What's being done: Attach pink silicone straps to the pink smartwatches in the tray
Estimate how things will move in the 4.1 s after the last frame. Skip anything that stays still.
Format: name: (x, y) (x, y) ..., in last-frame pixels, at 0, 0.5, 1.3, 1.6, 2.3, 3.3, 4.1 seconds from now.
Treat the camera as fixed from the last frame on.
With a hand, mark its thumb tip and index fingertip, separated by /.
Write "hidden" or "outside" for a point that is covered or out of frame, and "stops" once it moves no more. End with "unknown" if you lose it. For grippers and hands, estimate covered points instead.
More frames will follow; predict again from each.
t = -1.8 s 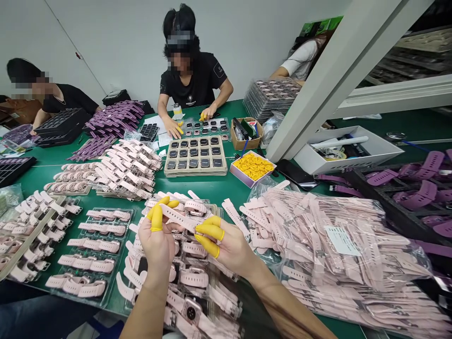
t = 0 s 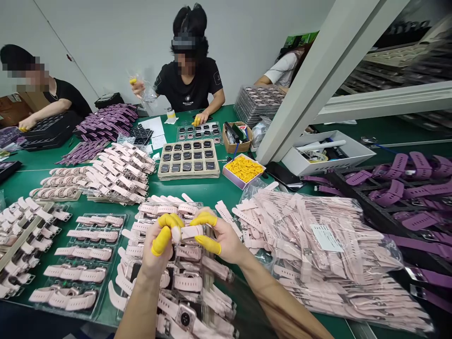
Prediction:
pink smartwatch with strap: (185, 233) (198, 233) (205, 232) (214, 236) (217, 234) (117, 276) (129, 284)
left hand: (166, 229)/(176, 236) (195, 234)/(189, 244) (196, 230)/(192, 240) (193, 234)/(190, 227) (205, 237)/(187, 230) (123, 260)/(126, 255) (153, 323)/(169, 311)
right hand: (196, 239)/(191, 228) (202, 244)/(195, 228) (199, 239)/(195, 226) (211, 248)/(200, 230) (206, 250)/(196, 237) (202, 253)/(193, 240) (206, 274)/(193, 263)

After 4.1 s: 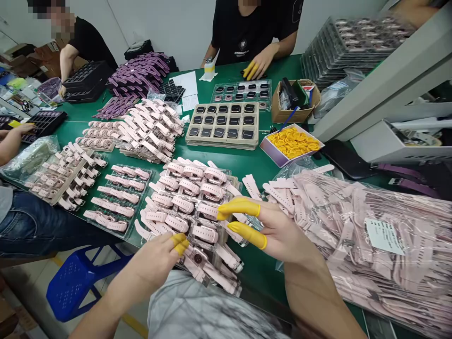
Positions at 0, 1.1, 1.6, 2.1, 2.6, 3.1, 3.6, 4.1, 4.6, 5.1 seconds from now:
pink smartwatch with strap: (198, 258) (204, 206) (217, 155) (227, 180) (223, 179) (243, 184) (242, 188) (240, 187) (212, 180) (209, 177)
left hand: (172, 251)/(185, 247) (161, 196)/(158, 194) (202, 171)/(189, 171) (189, 159)/(177, 160) (204, 148)/(199, 141) (224, 183)/(247, 161) (224, 185)/(248, 164) (242, 193)/(251, 161) (190, 153)/(200, 154) (196, 153)/(203, 155)
right hand: (230, 226)/(220, 214) (248, 227)/(236, 211) (245, 204)/(251, 165) (233, 196)/(225, 186) (264, 202)/(252, 194) (252, 180)/(246, 165) (249, 180)/(246, 170) (235, 183)/(234, 173) (221, 190)/(221, 178) (224, 192)/(228, 185)

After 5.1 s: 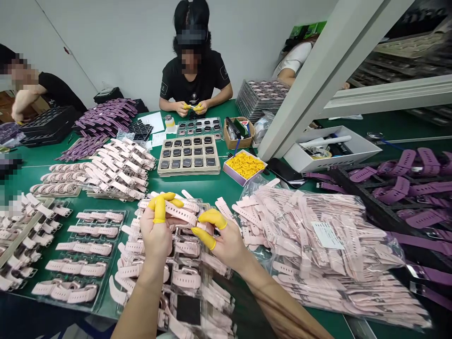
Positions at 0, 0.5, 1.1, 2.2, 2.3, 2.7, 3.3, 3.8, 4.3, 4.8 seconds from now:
pink smartwatch with strap: (179, 218) (180, 217) (191, 216) (205, 221) (202, 223) (196, 221) (198, 222) (201, 223) (204, 224) (207, 223)
left hand: (162, 198)/(171, 197) (169, 198)/(176, 195) (190, 213)/(197, 198) (201, 226)/(201, 202) (198, 222)/(199, 201) (186, 217)/(187, 200) (194, 214)/(187, 226) (200, 220)/(196, 224) (199, 219)/(197, 227) (201, 220)/(201, 224)
right hand: (196, 230)/(198, 222) (197, 231)/(193, 225) (194, 232)/(189, 225) (216, 219)/(210, 204) (211, 226)/(202, 210) (203, 227)/(196, 213) (207, 230)/(202, 215) (205, 232)/(199, 213) (203, 230)/(202, 216) (209, 232)/(205, 216)

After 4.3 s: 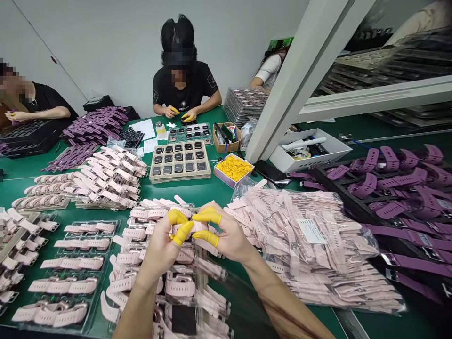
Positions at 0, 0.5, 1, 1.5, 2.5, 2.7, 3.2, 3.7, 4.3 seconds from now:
pink smartwatch with strap: (195, 229) (198, 228) (195, 234) (196, 236) (200, 231) (203, 232) (199, 233) (200, 232) (200, 237)
left hand: (190, 225)/(189, 233) (191, 226)/(192, 229) (189, 229)/(185, 221) (198, 237)/(184, 226) (191, 225)/(190, 223) (200, 229)/(188, 226) (202, 233)/(190, 233) (196, 228)/(186, 228) (210, 240)/(188, 232)
right hand: (194, 235)/(192, 222) (200, 237)/(196, 221) (201, 245)/(192, 229) (206, 250)/(194, 233) (207, 240)/(197, 219) (210, 246)/(199, 227) (198, 245)/(195, 234) (198, 240)/(194, 228) (204, 243)/(198, 231)

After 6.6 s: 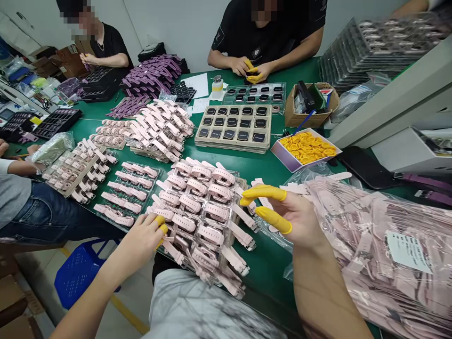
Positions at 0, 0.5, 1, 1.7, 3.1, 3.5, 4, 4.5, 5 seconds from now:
pink smartwatch with strap: (168, 245) (181, 231) (200, 210) (246, 187) (245, 189) (247, 189) (229, 185) (234, 185) (213, 180)
right hand: (256, 209)/(247, 197) (228, 269)/(200, 224) (227, 225)/(218, 225) (266, 185)/(250, 187) (248, 182)/(246, 176) (245, 185)/(246, 175) (235, 190)/(230, 182) (236, 190)/(232, 176) (227, 194)/(228, 184)

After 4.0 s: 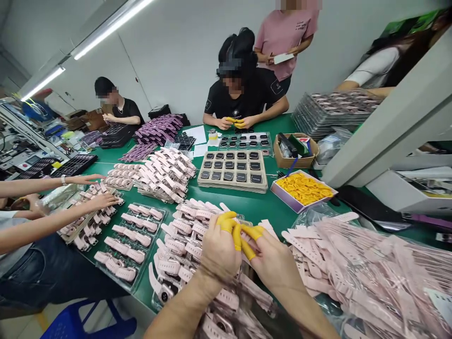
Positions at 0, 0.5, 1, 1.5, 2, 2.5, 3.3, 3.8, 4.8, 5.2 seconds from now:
pink smartwatch with strap: (237, 233) (241, 234) (220, 228) (223, 229) (238, 230) (248, 241) (239, 234) (243, 238) (248, 246) (251, 250)
left hand: (235, 228)/(242, 223) (239, 227)/(243, 228) (207, 207)/(208, 209) (217, 210)/(214, 212) (242, 233)/(243, 218) (241, 236)/(240, 213) (229, 227)/(234, 243) (244, 234)/(235, 244) (245, 235)/(240, 236) (253, 252)/(235, 237)
right hand: (244, 238)/(237, 228) (244, 239)/(239, 224) (236, 244)/(235, 232) (238, 246)/(235, 241) (244, 241)/(241, 234) (260, 244)/(252, 226) (249, 247)/(243, 233) (253, 247)/(244, 233) (261, 252)/(250, 238) (260, 266)/(247, 248)

